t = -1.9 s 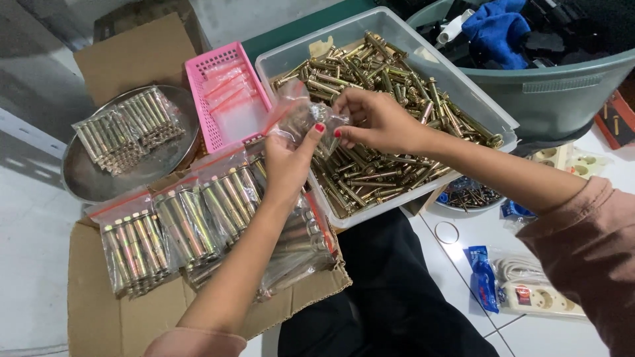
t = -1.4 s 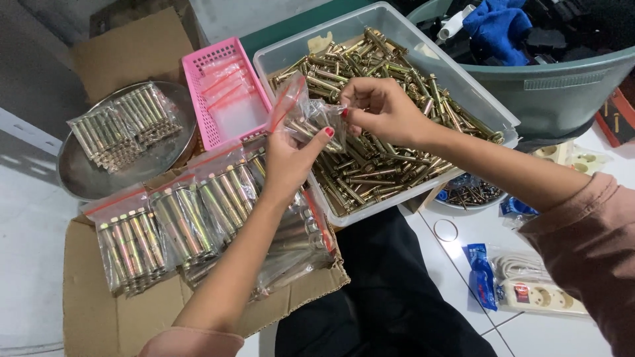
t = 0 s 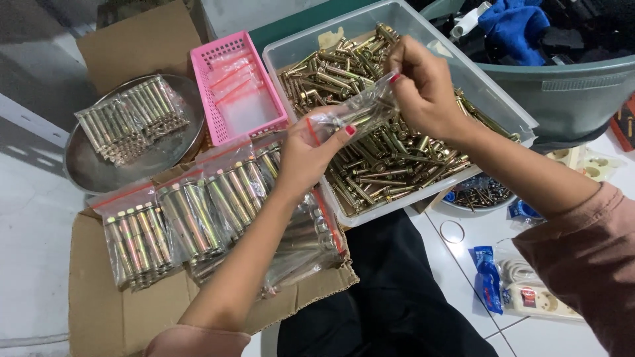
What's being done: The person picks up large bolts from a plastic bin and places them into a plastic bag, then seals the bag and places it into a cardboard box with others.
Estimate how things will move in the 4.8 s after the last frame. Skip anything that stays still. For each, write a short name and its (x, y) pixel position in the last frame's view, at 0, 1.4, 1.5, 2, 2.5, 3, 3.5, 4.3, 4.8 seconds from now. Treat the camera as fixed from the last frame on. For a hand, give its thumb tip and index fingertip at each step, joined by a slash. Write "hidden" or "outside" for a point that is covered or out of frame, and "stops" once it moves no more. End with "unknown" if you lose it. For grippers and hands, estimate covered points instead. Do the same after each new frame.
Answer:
clear zip bag of bolts with red seal: (355, 112) (347, 113) (347, 117) (348, 111) (352, 119) (350, 121) (350, 119) (346, 124) (345, 128)
left hand: (351, 135)/(347, 109) (342, 140)/(335, 106) (344, 143)/(338, 115) (336, 133)/(329, 99) (327, 119)/(333, 92) (358, 156)/(327, 100) (344, 151)/(337, 138) (332, 149)/(330, 124) (348, 150)/(329, 114)
right hand: (396, 76)/(394, 75) (396, 88)/(376, 55) (389, 103)/(360, 89) (376, 133)/(343, 106) (365, 132)/(354, 118) (370, 135)/(351, 119) (410, 84)/(378, 88) (371, 126)/(354, 105) (367, 131)/(347, 112)

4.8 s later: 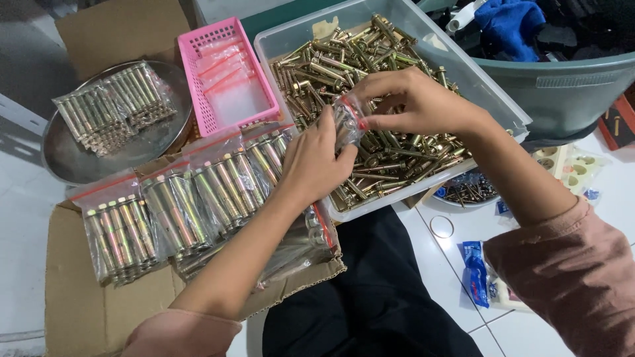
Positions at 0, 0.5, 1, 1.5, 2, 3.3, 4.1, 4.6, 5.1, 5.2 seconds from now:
clear zip bag of bolts with red seal: (344, 123) (347, 128) (342, 129) (344, 123) (343, 120) (339, 121) (342, 126) (354, 126) (359, 121) (362, 124)
left hand: (346, 145)/(328, 108) (344, 146)/(335, 121) (348, 146)/(340, 132) (341, 134)/(341, 132) (341, 141)/(335, 117) (342, 141)/(330, 116) (341, 146)/(329, 124) (342, 153)/(335, 138) (333, 148)/(338, 145) (331, 154)/(338, 148)
right hand: (367, 126)/(347, 106) (362, 133)/(350, 114) (356, 133)/(345, 121) (360, 126)/(348, 110) (362, 118)/(337, 93) (366, 124)/(336, 98) (355, 131)/(338, 116) (378, 125)/(352, 107) (386, 119)/(365, 97) (390, 118)/(363, 96)

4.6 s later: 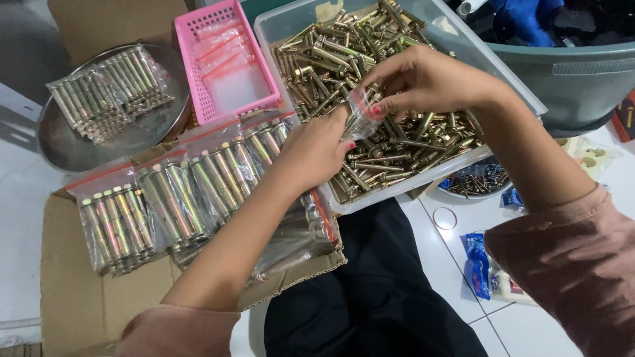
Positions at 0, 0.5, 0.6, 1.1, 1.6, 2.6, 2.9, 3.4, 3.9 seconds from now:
clear zip bag of bolts with red seal: (359, 115) (364, 109) (367, 112) (374, 116) (356, 121) (347, 112) (341, 109) (346, 76) (346, 69)
left hand: (346, 143)/(338, 127) (337, 138)/(341, 135) (335, 143)/(342, 138) (341, 157)/(332, 153) (360, 135)/(350, 126) (335, 121)/(339, 103) (338, 106)/(335, 85) (333, 98)/(332, 71) (348, 118)/(340, 89)
right hand: (384, 114)/(357, 94) (393, 108)/(371, 84) (397, 106)/(369, 83) (406, 109)/(381, 86) (380, 122)/(360, 102) (354, 116)/(345, 97) (348, 130)/(337, 77) (353, 97)/(340, 77) (359, 80)/(343, 42)

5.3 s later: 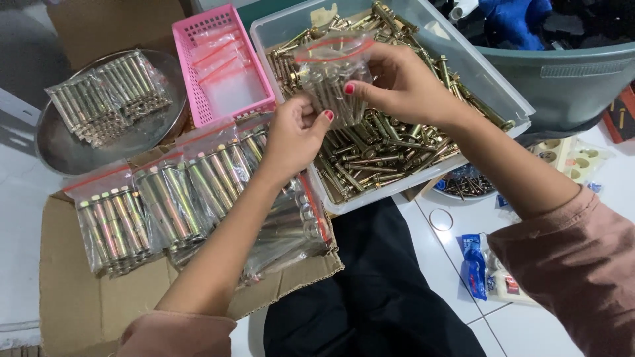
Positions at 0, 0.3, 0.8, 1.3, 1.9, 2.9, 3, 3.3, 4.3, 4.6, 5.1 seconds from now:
clear zip bag of bolts with red seal: (335, 79) (336, 86) (343, 106) (335, 108) (343, 106) (341, 108) (341, 107) (343, 99) (349, 124) (346, 123) (339, 118)
left hand: (329, 121)/(334, 105) (340, 116)/(331, 92) (339, 126)/(339, 107) (330, 126)/(329, 97) (330, 131)/(334, 108) (341, 139)/(331, 110) (337, 135)/(330, 110) (336, 128)/(339, 99) (340, 134)/(348, 116) (320, 123)/(348, 106) (322, 106)/(343, 96)
right hand: (352, 94)/(341, 73) (356, 95)/(338, 70) (371, 98)/(365, 96) (342, 138)/(335, 93) (349, 128)/(329, 94) (347, 124)/(335, 98) (350, 123)/(335, 92) (351, 119)/(333, 88) (367, 134)/(352, 115) (372, 120)/(359, 104) (363, 141)/(349, 116)

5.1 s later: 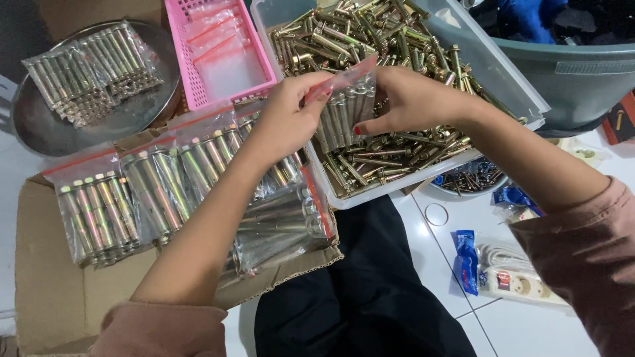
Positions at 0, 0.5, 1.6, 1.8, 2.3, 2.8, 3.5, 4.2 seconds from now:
left hand: (329, 91)/(351, 81) (324, 95)/(340, 94) (320, 93)/(342, 85) (315, 87)/(336, 77) (315, 100)/(336, 97) (334, 117)/(342, 106) (336, 117)/(340, 113) (325, 117)/(340, 101)
right hand: (369, 130)/(355, 103) (375, 119)/(363, 104) (371, 121)/(368, 102) (364, 131)/(347, 89) (355, 95)/(352, 94) (357, 103)/(351, 94) (360, 116)/(351, 102) (363, 119)/(348, 106)

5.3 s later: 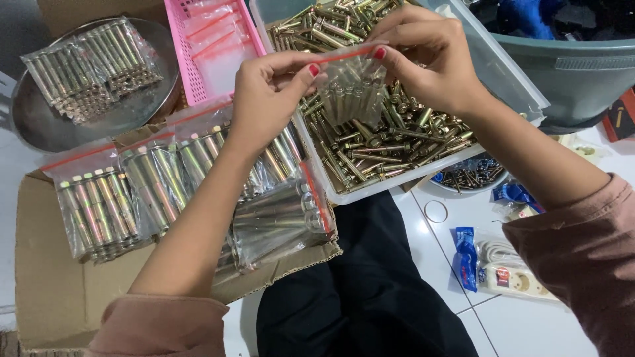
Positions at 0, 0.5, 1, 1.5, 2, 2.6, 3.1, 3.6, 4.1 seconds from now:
clear zip bag of bolts with red seal: (351, 86) (348, 86) (350, 87) (351, 88) (354, 83) (348, 63) (342, 66) (343, 59) (340, 58)
left hand: (315, 72)/(322, 56) (313, 72)/(318, 70) (327, 75)/(332, 69) (328, 77)/(335, 70) (355, 113)/(346, 57) (350, 77)/(347, 85) (351, 85)/(337, 93) (347, 114)/(347, 78) (339, 106)/(336, 81)
right hand: (375, 53)/(369, 52) (374, 58)/(370, 57) (370, 64)/(374, 63) (367, 64)/(374, 68) (378, 54)/(378, 58) (365, 80)/(351, 35) (352, 107)/(346, 86) (360, 114)/(343, 66) (361, 116)/(345, 65)

